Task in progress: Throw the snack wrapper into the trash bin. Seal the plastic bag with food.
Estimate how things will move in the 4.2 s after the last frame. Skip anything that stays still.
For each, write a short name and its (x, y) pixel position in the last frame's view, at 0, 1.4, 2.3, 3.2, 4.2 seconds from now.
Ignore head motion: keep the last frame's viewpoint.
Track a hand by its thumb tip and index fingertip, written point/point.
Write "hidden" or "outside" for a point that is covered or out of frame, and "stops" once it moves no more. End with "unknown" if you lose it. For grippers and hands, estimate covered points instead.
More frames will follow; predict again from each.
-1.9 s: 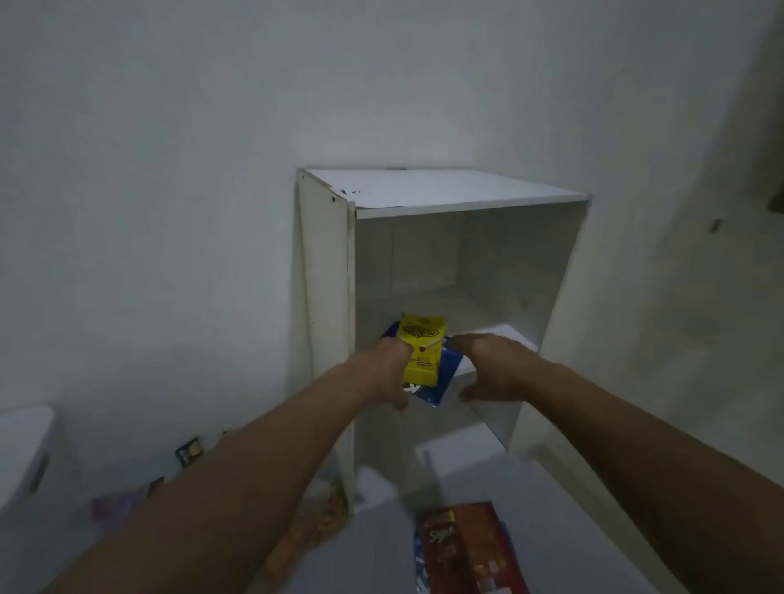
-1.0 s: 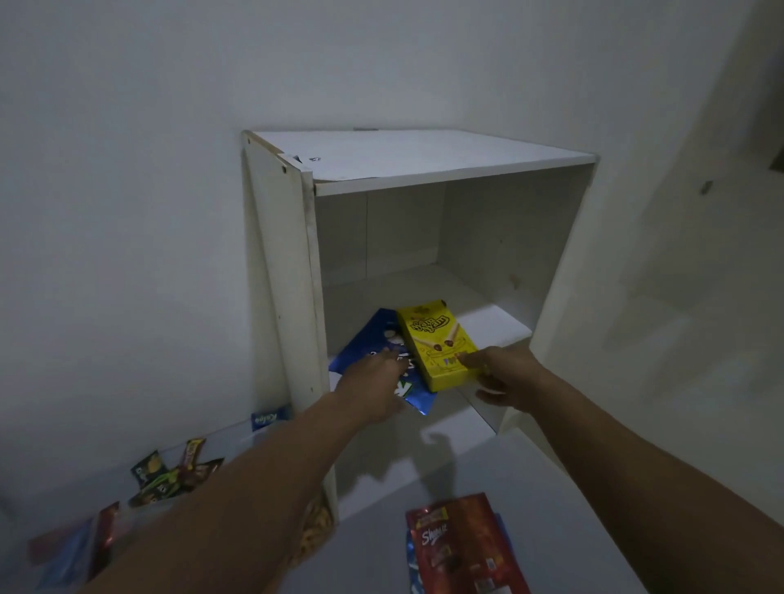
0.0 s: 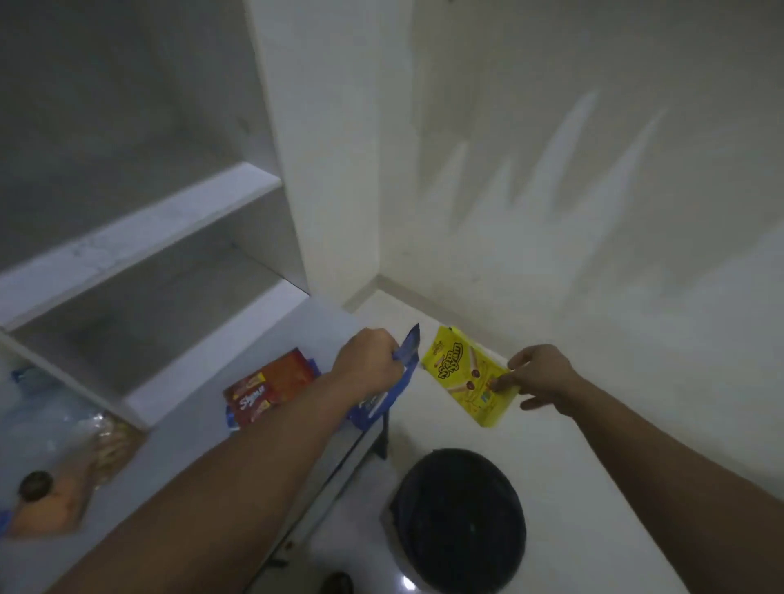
yellow snack box: (468, 375) (461, 531) stops
shiny blue snack wrapper: (392, 380) (421, 512) (421, 512) hidden hidden
red snack wrapper: (270, 387) (270, 387) (322, 396) (491, 511) outside
blue Kalpa wrapper: (233, 416) (233, 416) (278, 434) (448, 500) hidden
left hand: (387, 362)/(376, 367) (321, 397)/(324, 393) (279, 421)/(280, 419) (437, 487)/(435, 492) (352, 518)/(333, 517)
right hand: (490, 388)/(510, 377) (353, 406)/(366, 402) (360, 412)/(369, 416) (513, 524)/(516, 523) (386, 492)/(398, 493)

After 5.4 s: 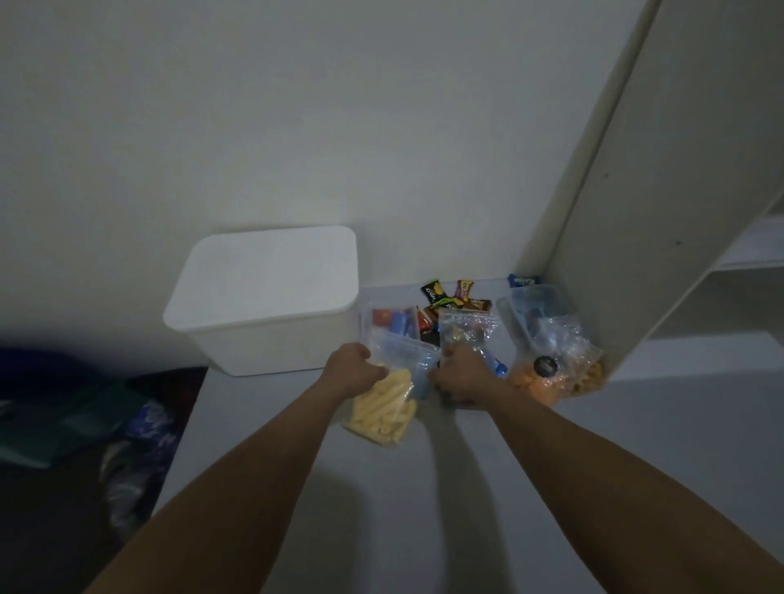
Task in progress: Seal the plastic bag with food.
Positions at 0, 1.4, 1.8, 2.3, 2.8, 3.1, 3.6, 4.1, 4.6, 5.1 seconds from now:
clear bag of yellow snacks: (387, 398) (346, 378) (342, 366) (332, 373) (330, 368) (334, 371) (326, 373) (315, 375) stops
left hand: (389, 370)/(368, 356) (325, 368)/(325, 357) (317, 359)/(316, 352) (312, 346)/(308, 344) (323, 342)/(316, 340) (330, 343)/(325, 339) (331, 343)/(325, 332) (336, 342)/(330, 327) (338, 336)/(330, 322) (340, 330)/(328, 303)
right hand: (429, 373)/(436, 369) (399, 360)/(394, 355) (399, 353)/(396, 346) (394, 340)/(390, 337) (388, 341)/(387, 342) (388, 341)/(388, 341) (377, 342)/(380, 342) (356, 343)/(357, 338) (353, 338)/(354, 339) (355, 330)/(357, 334)

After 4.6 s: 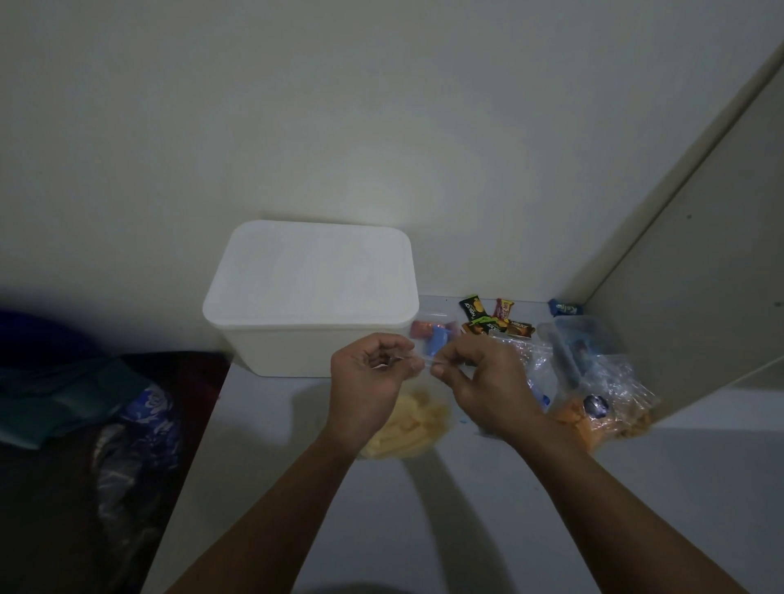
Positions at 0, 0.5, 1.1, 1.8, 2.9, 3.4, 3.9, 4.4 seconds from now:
clear bag of yellow snacks: (408, 416) (412, 417) (413, 419) (414, 415) (434, 382) (428, 398) (418, 383) (409, 398)
left hand: (419, 363)/(413, 347) (424, 358)/(418, 328) (423, 360)/(418, 335) (425, 360)/(421, 324) (398, 340)/(374, 325) (405, 343)/(414, 357) (412, 351)/(423, 363) (381, 359)/(376, 328)
right hand: (432, 366)/(435, 368) (438, 359)/(439, 363) (436, 362)/(439, 367) (434, 367)/(434, 363) (475, 357)/(472, 345) (465, 363)/(462, 350) (453, 366)/(447, 372) (447, 362)/(443, 371)

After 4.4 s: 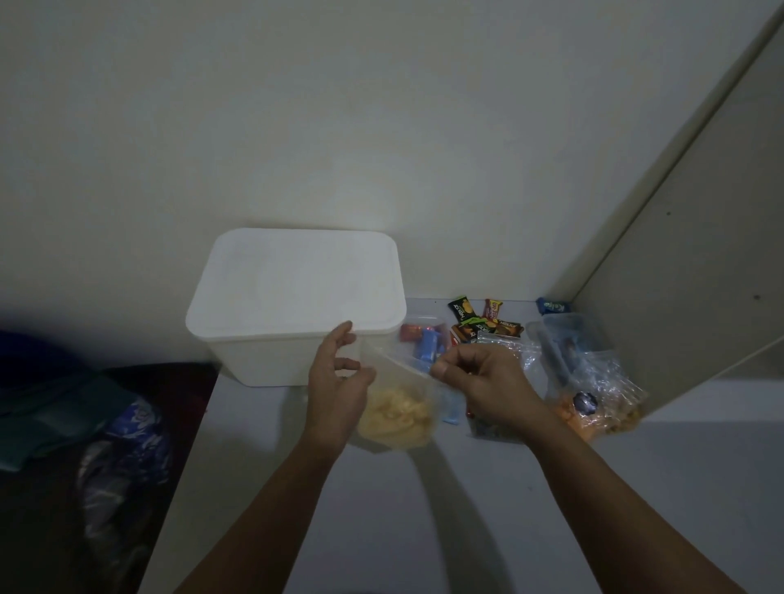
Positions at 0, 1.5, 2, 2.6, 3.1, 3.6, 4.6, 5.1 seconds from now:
clear bag of yellow snacks: (398, 404) (372, 390) stops
clear bag of dark snacks: (492, 414) (509, 383) (522, 396) (517, 420) (511, 408) (502, 397) (499, 400) (508, 376)
left hand: (368, 366)/(363, 335) (503, 351)/(496, 343) (508, 364)/(504, 357) (514, 370)/(513, 364) (514, 366)/(506, 353) (505, 365)/(501, 352) (488, 347)/(480, 326) (490, 332)/(490, 356)
right hand: (435, 367)/(431, 376) (534, 355)/(550, 340) (546, 360)/(549, 353) (535, 372)/(533, 369) (524, 368)/(526, 374) (510, 367)/(519, 375) (542, 361)/(542, 346) (530, 356)/(539, 336)

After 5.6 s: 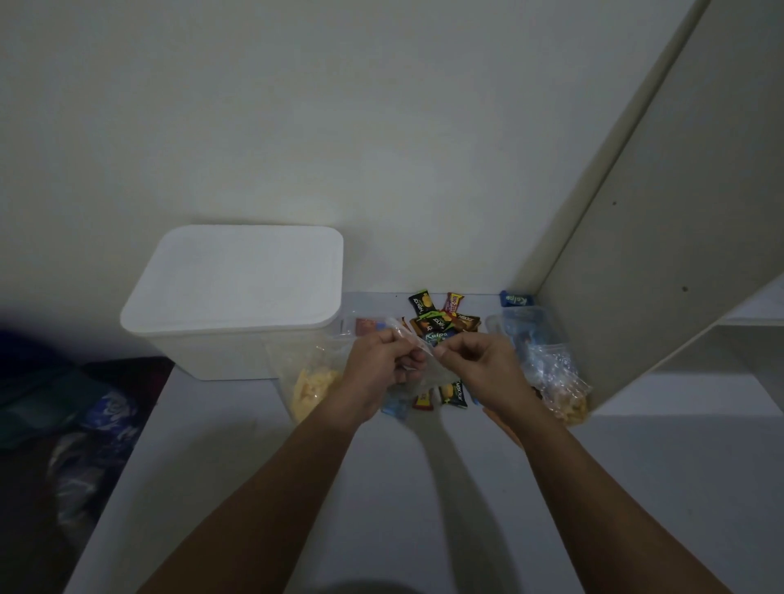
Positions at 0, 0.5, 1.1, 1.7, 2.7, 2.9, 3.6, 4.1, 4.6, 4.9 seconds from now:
clear bag of dark snacks: (420, 370) (394, 399) (348, 408) (347, 417) stops
clear bag of orange snacks: (507, 421) (507, 421) (507, 421) (537, 393) (533, 403) (531, 402) (547, 390) (570, 388) (584, 390) (585, 385)
left hand: (411, 342)/(420, 348) (376, 374)/(380, 368) (320, 386)/(283, 377) (465, 368)/(465, 356) (502, 386)/(509, 396) (499, 391)/(503, 405) (489, 358)/(497, 355) (504, 348)/(516, 347) (529, 351)/(538, 348) (523, 346)/(532, 342)
right hand: (437, 348)/(433, 355) (423, 349)/(423, 370) (376, 368)/(375, 356) (536, 357)/(537, 353) (521, 392)/(521, 394) (524, 387)/(525, 393) (531, 370)/(541, 372) (541, 358)/(550, 361) (548, 353)/(551, 357) (550, 350)/(552, 355)

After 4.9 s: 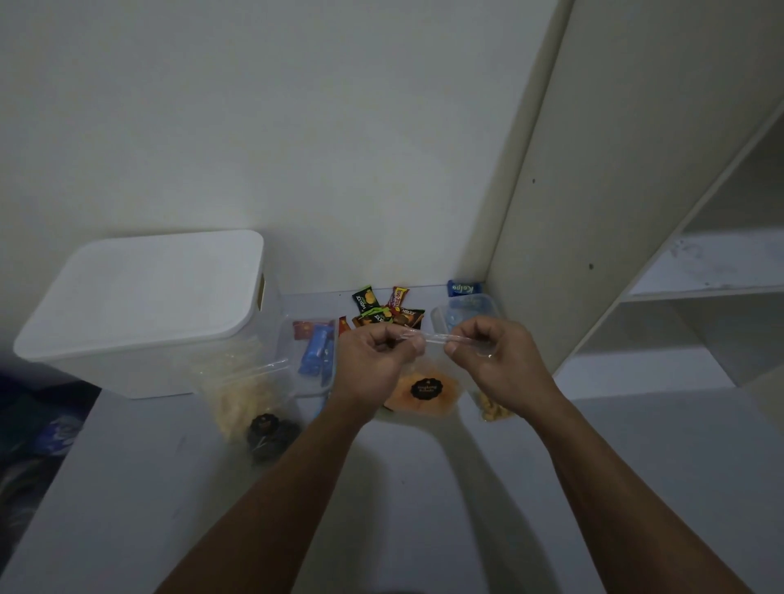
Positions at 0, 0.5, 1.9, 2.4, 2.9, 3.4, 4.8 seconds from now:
clear bag of orange snacks: (426, 385) (420, 383) (413, 367) (392, 391) (319, 428) (290, 441) (312, 439)
clear bag of brown nuts: (492, 404) (492, 404) (492, 404) (492, 404) (492, 404) (492, 404) (473, 386)
left hand: (420, 341)/(424, 336) (408, 335)/(413, 335) (393, 328)/(405, 336) (354, 362)/(357, 345) (293, 423)/(297, 424) (262, 424)/(239, 396) (436, 367)/(444, 366)
right hand: (448, 342)/(449, 348) (447, 338)/(450, 343) (439, 339)/(444, 339) (417, 359)/(413, 366) (339, 400)/(340, 407) (332, 396)/(338, 383) (493, 370)/(491, 371)

